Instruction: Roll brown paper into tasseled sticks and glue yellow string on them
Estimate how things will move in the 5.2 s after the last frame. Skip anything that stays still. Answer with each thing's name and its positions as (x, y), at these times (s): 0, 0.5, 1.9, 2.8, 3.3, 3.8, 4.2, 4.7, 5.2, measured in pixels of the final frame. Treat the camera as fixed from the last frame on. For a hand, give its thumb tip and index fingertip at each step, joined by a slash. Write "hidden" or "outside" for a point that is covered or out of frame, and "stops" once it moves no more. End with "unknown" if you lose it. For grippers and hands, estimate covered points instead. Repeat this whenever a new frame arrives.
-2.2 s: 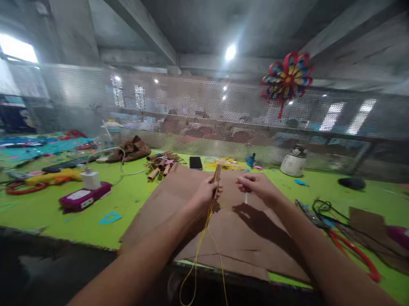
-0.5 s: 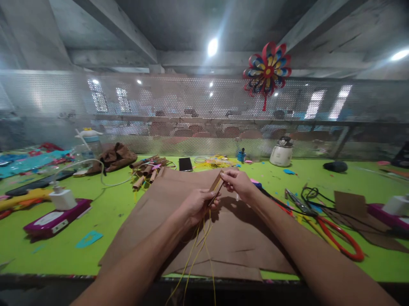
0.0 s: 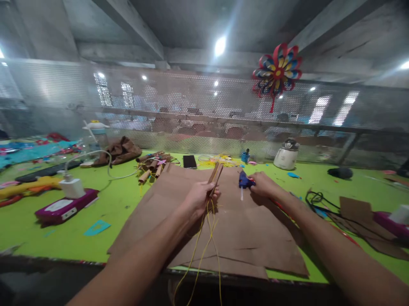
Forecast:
blue hot glue gun: (245, 181) (250, 174) (244, 174) (250, 171) (250, 170) (245, 175) (244, 176) (250, 171) (243, 177)
right hand: (253, 187)/(250, 185) (255, 181)/(253, 176) (245, 176)/(242, 186) (249, 172)/(245, 180) (249, 172)/(245, 179) (245, 178)/(242, 188) (245, 179)/(242, 189) (249, 173)/(243, 177) (244, 180)/(240, 190)

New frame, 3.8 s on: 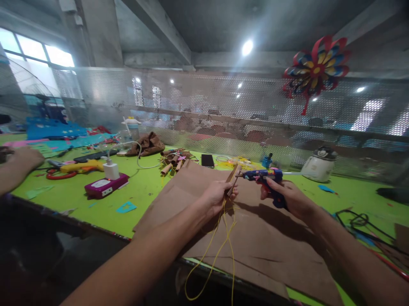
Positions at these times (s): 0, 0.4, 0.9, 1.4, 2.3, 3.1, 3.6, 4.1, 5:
right hand: (267, 181)/(262, 191) (267, 181)/(262, 192) (273, 175)/(264, 180) (266, 182)/(259, 192) (270, 177)/(263, 184) (266, 183)/(264, 197) (267, 183)/(269, 199) (269, 182)/(263, 191) (270, 179)/(263, 183)

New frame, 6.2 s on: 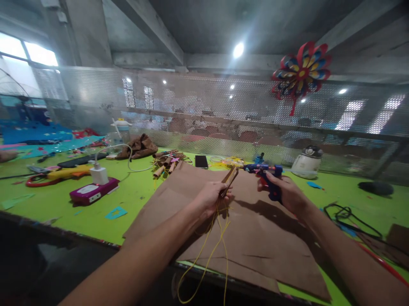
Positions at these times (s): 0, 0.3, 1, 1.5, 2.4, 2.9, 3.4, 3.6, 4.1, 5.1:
brown paper stick with yellow string: (229, 180) (230, 181) (227, 180) (227, 180) (227, 181) (226, 180) (226, 180) (224, 179) (222, 184) (232, 189)
blue hot glue gun: (268, 173) (267, 173) (264, 174) (259, 179) (259, 177) (259, 178) (271, 172) (269, 173) (248, 174) (244, 172)
left hand: (232, 184)/(233, 187) (233, 185)/(233, 188) (231, 183)/(232, 187) (229, 184)/(232, 186) (230, 186)/(232, 186) (230, 187)/(231, 187) (227, 186)/(230, 187) (226, 186)/(228, 186) (226, 188)/(227, 189) (233, 193)/(235, 198)
right hand: (267, 174)/(260, 178) (265, 175)/(259, 178) (263, 177)/(257, 182) (259, 181)/(254, 188) (259, 182)/(256, 195) (259, 182)/(257, 197) (268, 175)/(266, 183) (263, 175)/(264, 180) (251, 179)/(252, 178) unknown

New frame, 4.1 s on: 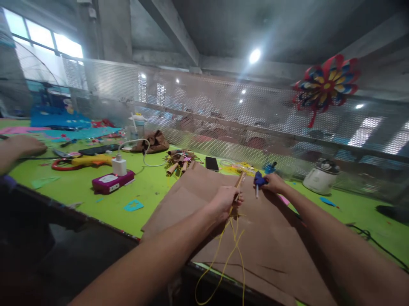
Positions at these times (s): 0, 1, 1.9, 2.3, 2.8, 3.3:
brown paper stick with yellow string: (238, 188) (248, 194) (251, 182) (257, 187) stops
left hand: (241, 191)/(243, 193) (249, 198)/(251, 203) (250, 192)/(255, 192) (253, 195)/(259, 197) (252, 197)/(261, 199) (251, 199)/(263, 197)

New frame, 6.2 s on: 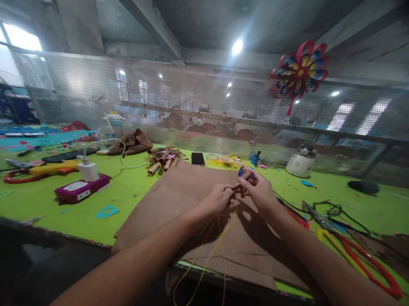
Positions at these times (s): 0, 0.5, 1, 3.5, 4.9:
brown paper stick with yellow string: (235, 190) (235, 189) (233, 191) (229, 187) (218, 172)
left hand: (237, 191)/(239, 197) (239, 183)/(242, 196) (239, 187)/(238, 198) (232, 183)/(235, 185) (216, 167)/(225, 169)

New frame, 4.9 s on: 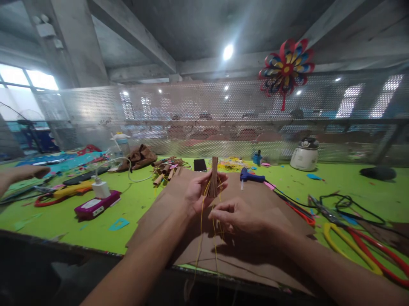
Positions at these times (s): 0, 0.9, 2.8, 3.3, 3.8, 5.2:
brown paper stick with yellow string: (213, 178) (215, 180) (217, 187) (221, 188) (220, 192) hidden
blue hot glue gun: (248, 176) (248, 176) (248, 176) (248, 176) (246, 176) (257, 178)
left hand: (212, 173)/(220, 174) (215, 175)/(219, 177) (218, 182)/(220, 184) (223, 182)/(221, 188) (223, 182)/(220, 189) unknown
right hand: (212, 216)/(216, 229) (221, 225)/(225, 232) unknown

